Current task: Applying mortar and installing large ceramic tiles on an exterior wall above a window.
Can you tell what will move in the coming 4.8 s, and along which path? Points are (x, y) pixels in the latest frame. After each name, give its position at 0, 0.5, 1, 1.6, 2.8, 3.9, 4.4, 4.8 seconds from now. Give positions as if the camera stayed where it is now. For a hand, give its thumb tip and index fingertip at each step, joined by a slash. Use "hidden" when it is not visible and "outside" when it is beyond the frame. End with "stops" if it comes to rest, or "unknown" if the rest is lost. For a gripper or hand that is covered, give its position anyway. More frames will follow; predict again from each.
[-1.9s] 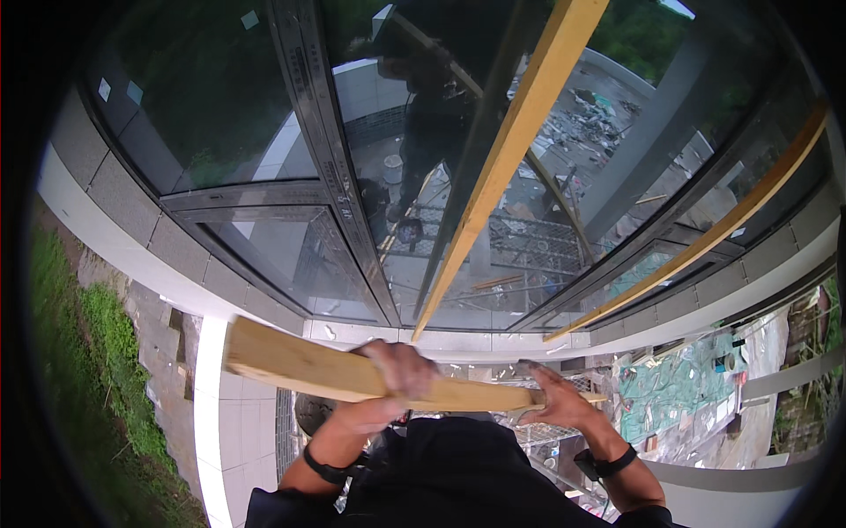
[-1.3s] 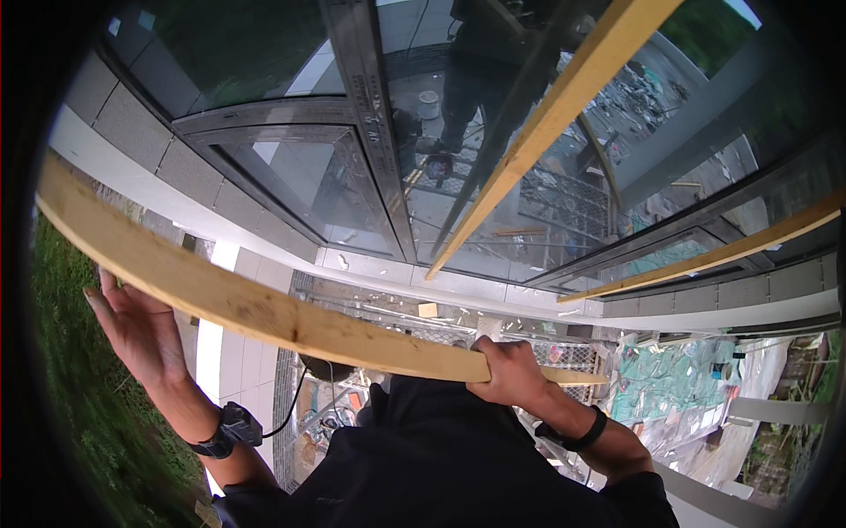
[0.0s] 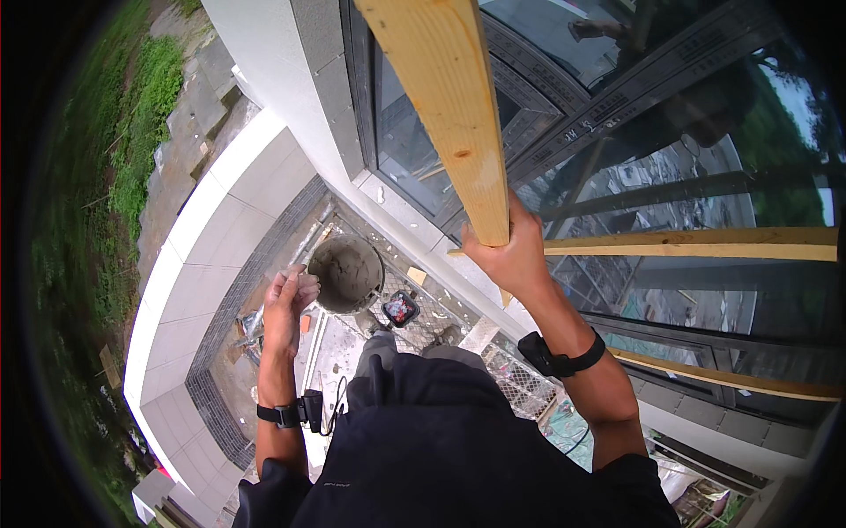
long wooden plank: (478, 185) (470, 162) (476, 157) (446, 118) (422, 27) outside (387, 10) (415, 108)
left hand: (292, 274)/(302, 269) (304, 287)/(312, 284) (312, 308)/(319, 305) (307, 315)/(314, 313) (309, 329)/(314, 328) (290, 358)/(293, 356) (302, 333)/(304, 330) (314, 344)/(311, 338)
right hand: (467, 229)/(483, 203) (443, 211)/(460, 196) (433, 203)/(449, 191) (391, 155)/(405, 151) (377, 116)/(401, 104) (377, 65)/(406, 55) (390, 99)/(419, 73) (481, 359)/(489, 358)

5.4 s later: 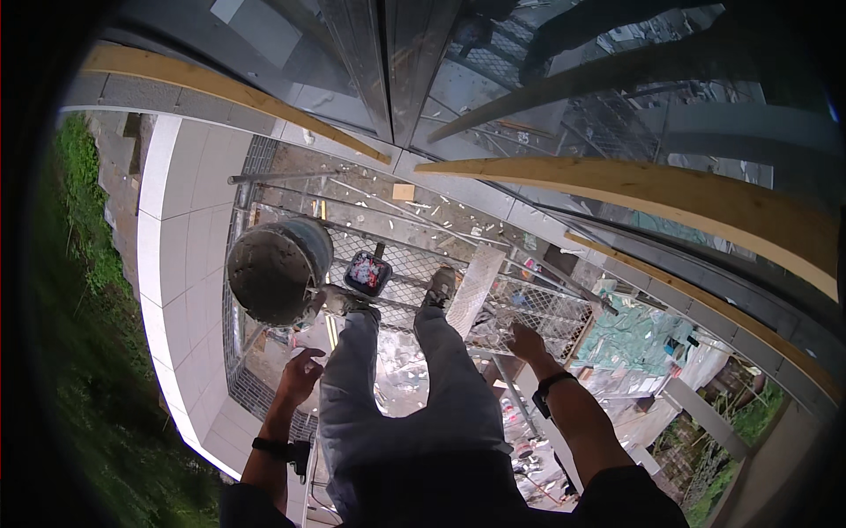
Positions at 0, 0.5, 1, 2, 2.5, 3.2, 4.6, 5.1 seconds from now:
long ceramic tile with ridged back: (473, 290) (478, 277) (508, 312) (394, 319) (243, 332) (227, 405) (233, 391) (230, 378)
mortar trowel with red handle: (313, 304) (313, 304) (313, 304) (313, 304) (317, 299) (322, 292) (295, 259) (304, 267)
left hand: (322, 371)/(322, 359) (330, 363)/(324, 358) (339, 367)/(334, 360) (329, 345)/(344, 328) (225, 368)/(241, 328) (247, 418)/(249, 396) (269, 398)/(271, 381) (268, 396)/(273, 378)
right hand: (508, 344)/(514, 331) (496, 261)/(501, 240) (526, 315)/(519, 308) (596, 467)/(613, 422) (470, 334)/(459, 306) (338, 310)/(345, 288) (313, 275)/(319, 274) (314, 282)/(317, 280)

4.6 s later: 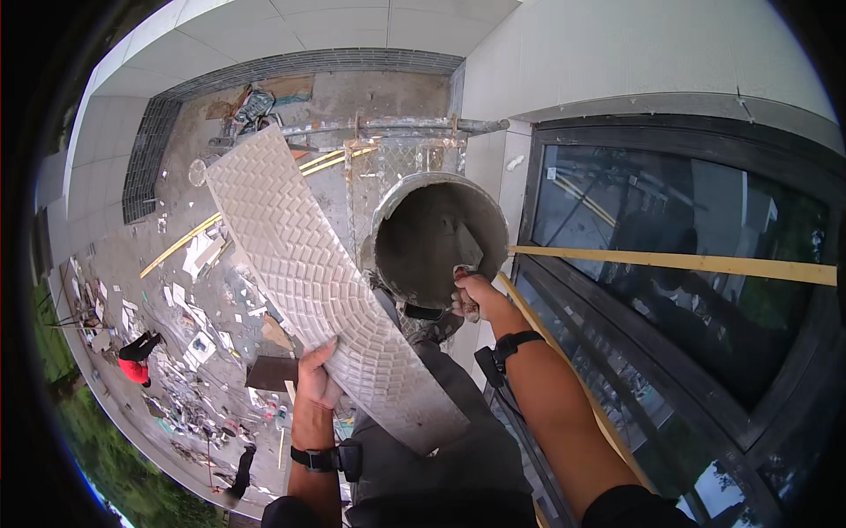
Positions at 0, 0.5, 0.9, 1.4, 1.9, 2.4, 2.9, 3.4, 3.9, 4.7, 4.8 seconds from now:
long ceramic tile with ridged back: (324, 304) (323, 286) (314, 300) (304, 302) (284, 327) (289, 319) (311, 299) (320, 285) (318, 275) (312, 269) (314, 270)
mortar trowel with red handle: (465, 257) (440, 251) (427, 239) (432, 240) (413, 200) (431, 223) (437, 243) (438, 244) (433, 240) (436, 253) (438, 256)
left hand: (334, 345)/(339, 316) (326, 333)/(333, 306) (308, 340)/(316, 311) (305, 346)/(314, 314) (287, 372)/(295, 339) (289, 364)/(300, 333) (287, 334)/(307, 310) (294, 319)/(315, 295) (295, 308)/(313, 286) (283, 293)/(309, 269) (284, 292)/(310, 271)
right hand: (453, 282)/(455, 286) (426, 265)/(428, 267) (438, 271)/(440, 274) (448, 272)/(445, 260) (417, 235)/(421, 238) (444, 259)/(444, 252) (457, 276)/(454, 270) (454, 275)/(452, 271) (444, 278)/(446, 280) (425, 290)/(428, 288) (428, 293)/(433, 291)

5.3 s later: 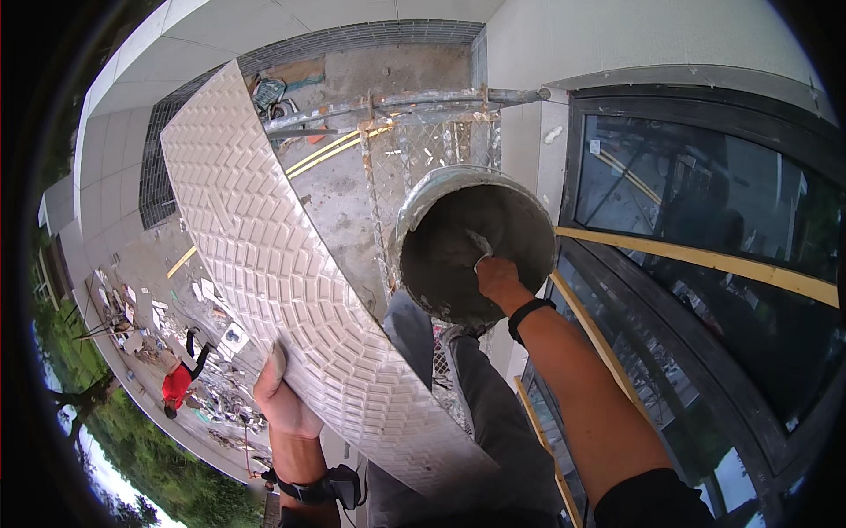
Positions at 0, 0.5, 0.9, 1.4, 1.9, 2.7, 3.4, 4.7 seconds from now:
long ceramic tile with ridged back: (301, 304) (296, 299) (305, 306) (357, 341) (498, 427) (472, 375) (447, 376) (273, 310)
mortar trowel with red handle: (480, 244) (448, 263) (445, 254) (538, 306) (564, 183) (603, 211) (537, 313) (448, 250)
left hand: (271, 349)/(294, 307) (263, 344)/(288, 306) (256, 329)/(288, 293) (302, 366)/(341, 325) (482, 520)/(447, 430) (457, 469)/(439, 408) (448, 442)/(422, 378) (225, 359)/(226, 313)
right hand: (491, 275)/(492, 271) (452, 299)/(455, 295) (477, 298)/(477, 288) (554, 401)/(556, 368) (546, 274)/(562, 248) (642, 316)/(641, 304) (598, 360)/(596, 353) (463, 282)/(462, 274)

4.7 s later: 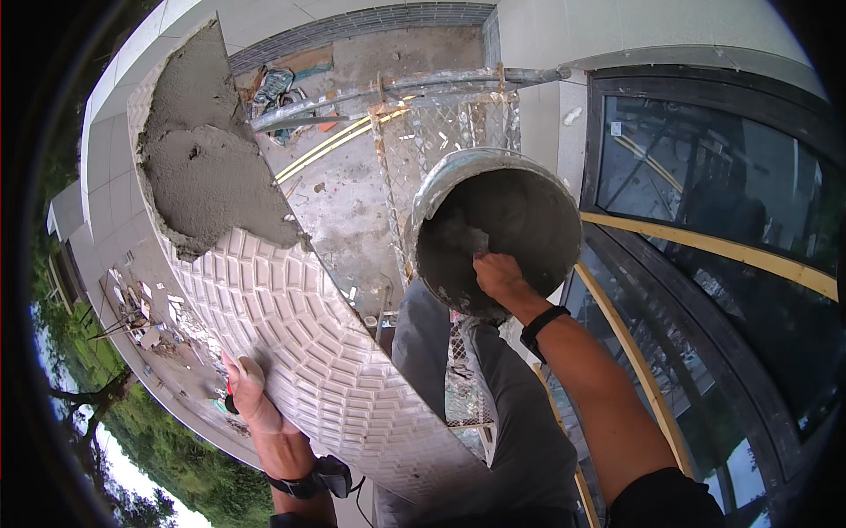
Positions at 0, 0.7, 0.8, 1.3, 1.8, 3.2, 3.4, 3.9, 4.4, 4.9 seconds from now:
long ceramic tile with ridged back: (284, 310) (392, 357) (443, 389) (475, 395) (511, 400) (498, 376) (493, 368) (452, 336) (365, 332) (301, 276)
mortar trowel with red handle: (469, 238) (622, 291) (654, 311) (594, 336) (659, 413) (559, 455) (541, 428) (579, 407) (546, 255) (501, 219)
left hand: (234, 367)/(235, 314) (280, 386)/(344, 315) (317, 425)/(402, 334) unknown
right hand: (485, 271)/(484, 262) (604, 408)/(629, 382) (612, 415)/(648, 393) (574, 392)/(588, 371) (655, 465)/(672, 454) (615, 476)/(616, 484) (581, 475)/(586, 471) (618, 453)/(629, 445) (567, 313)/(581, 299) (507, 250)/(508, 244)

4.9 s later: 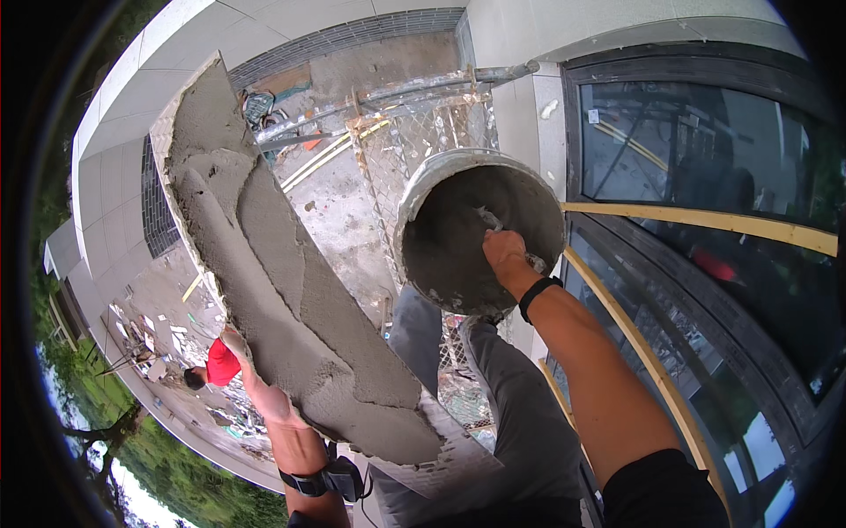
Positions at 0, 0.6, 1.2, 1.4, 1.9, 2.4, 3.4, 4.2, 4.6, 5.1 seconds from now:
long ceramic tile with ridged back: (297, 290) (308, 308) (447, 395) (482, 409) (452, 398) (468, 392) (490, 372) (459, 329) (436, 286) (477, 339)
mortar trowel with red handle: (486, 218) (459, 251) (553, 424) (589, 408) (621, 410) (612, 404) (599, 478) (578, 433) (574, 415) (593, 401)
left hand: (225, 341)/(240, 316) (236, 329)/(259, 295) (270, 342)/(348, 274) (298, 370)/(391, 284) (311, 371)/(385, 300) (362, 382)/(410, 313) (426, 357)/(446, 304) (323, 260)/(344, 212) (267, 241)/(306, 186) (364, 317)/(423, 258)
right hand: (495, 248)/(496, 242) (498, 294)/(493, 274) (580, 447)/(586, 437) (599, 437)/(604, 426) (647, 472)/(654, 460) (653, 439)/(661, 437) (665, 474)/(674, 476) (627, 455)/(628, 459) (610, 448)/(616, 445) (637, 427)/(651, 421)

